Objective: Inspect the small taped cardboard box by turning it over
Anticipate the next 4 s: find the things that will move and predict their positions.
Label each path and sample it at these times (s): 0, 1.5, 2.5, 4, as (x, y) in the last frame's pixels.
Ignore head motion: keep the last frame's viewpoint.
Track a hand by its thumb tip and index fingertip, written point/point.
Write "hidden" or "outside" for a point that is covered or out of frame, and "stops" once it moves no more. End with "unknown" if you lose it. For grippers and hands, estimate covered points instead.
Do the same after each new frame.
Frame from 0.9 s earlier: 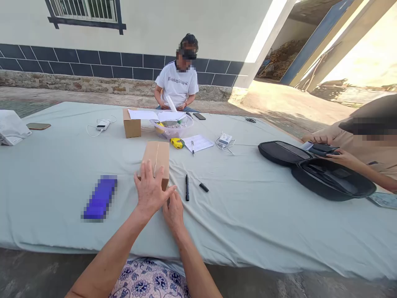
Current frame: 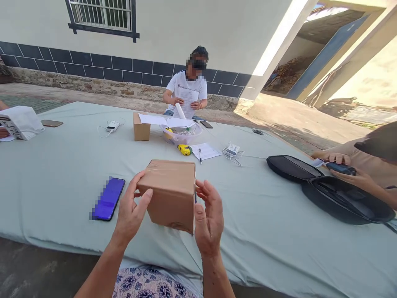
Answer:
left hand: (148, 186)/(143, 172) (157, 189)/(148, 185) (162, 193)/(148, 189) (164, 199)/(145, 176)
right hand: (196, 201)/(201, 181) (197, 207)/(196, 192) (195, 202)/(194, 205) (177, 199)/(172, 193)

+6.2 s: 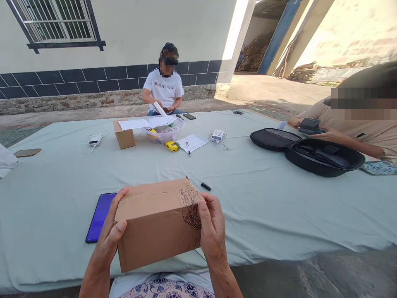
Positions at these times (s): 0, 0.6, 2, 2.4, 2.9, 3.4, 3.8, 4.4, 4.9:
taped cardboard box with black scribbles: (159, 222) (159, 220) (159, 218) (159, 219) (161, 212) (152, 212) (142, 221) (147, 221) (156, 218)
left hand: (124, 213)/(126, 190) (137, 215)/(129, 191) (139, 213)/(131, 193) (139, 214)/(131, 193) (146, 220)/(133, 192) (131, 223)/(122, 192) (113, 227)/(110, 196) (123, 228)/(113, 198) (137, 222)/(126, 195)
right hand: (201, 199)/(195, 197) (184, 202)/(193, 193) (184, 202)/(192, 192) (184, 202)/(192, 192) (180, 204)/(194, 192) (191, 203)/(191, 197) (177, 212)/(182, 198) (174, 211)/(186, 195) (184, 208)/(193, 196)

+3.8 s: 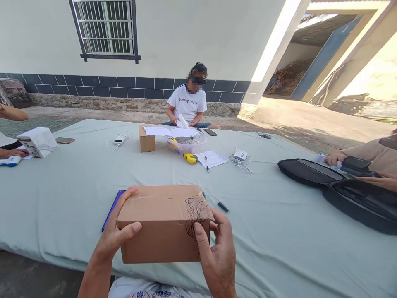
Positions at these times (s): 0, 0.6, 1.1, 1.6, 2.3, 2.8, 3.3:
taped cardboard box with black scribbles: (164, 222) (168, 223) (176, 223) (177, 233) (163, 215) (170, 214) (180, 204)
left hand: (140, 220)/(136, 192) (149, 224)/(140, 194) (161, 221)/(150, 194) (157, 215)/(150, 196) (135, 197)/(134, 193) (133, 196)/(137, 194) (175, 238)/(154, 189)
right hand: (199, 222)/(205, 210) (195, 221)/(206, 209) (206, 221)/(214, 211) (219, 216)/(211, 216) (206, 219)/(202, 214) (210, 234)/(208, 200) (191, 233)/(211, 203)

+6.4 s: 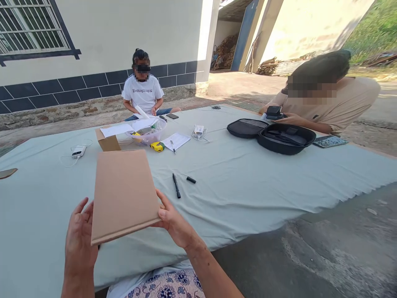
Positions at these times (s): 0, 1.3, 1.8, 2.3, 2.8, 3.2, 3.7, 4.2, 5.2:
taped cardboard box with black scribbles: (124, 195) (128, 188) (144, 194) (144, 201) (140, 199) (138, 209) (136, 214) (130, 217) (146, 201)
right hand: (158, 212)/(151, 190) (158, 209)/(153, 186) (164, 201)/(164, 183) (150, 208)/(165, 187) (156, 203)/(164, 191) (164, 199)/(160, 193) (156, 211)/(154, 192) (151, 248)/(150, 197) (151, 213)/(175, 181)

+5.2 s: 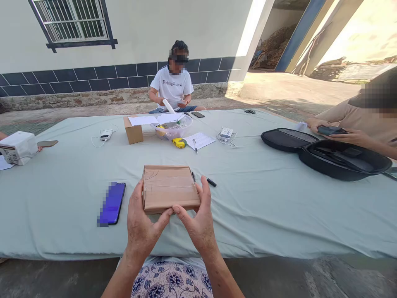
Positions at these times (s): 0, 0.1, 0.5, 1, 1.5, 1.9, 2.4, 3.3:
taped cardboard box with black scribbles: (170, 190) (169, 190) (162, 194) (168, 212) (170, 212) (186, 198) (173, 188) (164, 183)
left hand: (168, 205)/(141, 180) (168, 205)/(139, 181) (151, 198)/(135, 180) (133, 188)/(139, 180) (147, 195)/(146, 180) (156, 208)/(156, 184) (145, 194)/(153, 183) (133, 189)/(146, 186)
right hand: (175, 202)/(200, 177) (173, 203)/(198, 177) (185, 201)/(191, 180) (182, 218)/(182, 183) (196, 198)/(194, 176) (216, 189)/(211, 173) (202, 195)/(200, 173) (194, 219)/(188, 184)

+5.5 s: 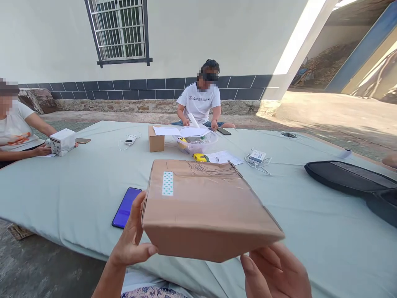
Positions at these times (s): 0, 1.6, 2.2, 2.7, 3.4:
taped cardboard box with black scribbles: (205, 209) (188, 211) (182, 218) (190, 208) (179, 192)
left hand: (155, 240)/(149, 190) (158, 204)/(164, 208) (156, 200)/(160, 210) (170, 214)/(164, 201) (171, 220)/(159, 203)
right hand: (244, 253)/(255, 234) (220, 219)/(207, 201) (209, 220)/(204, 203) (216, 214)/(205, 201) (228, 224)/(248, 200)

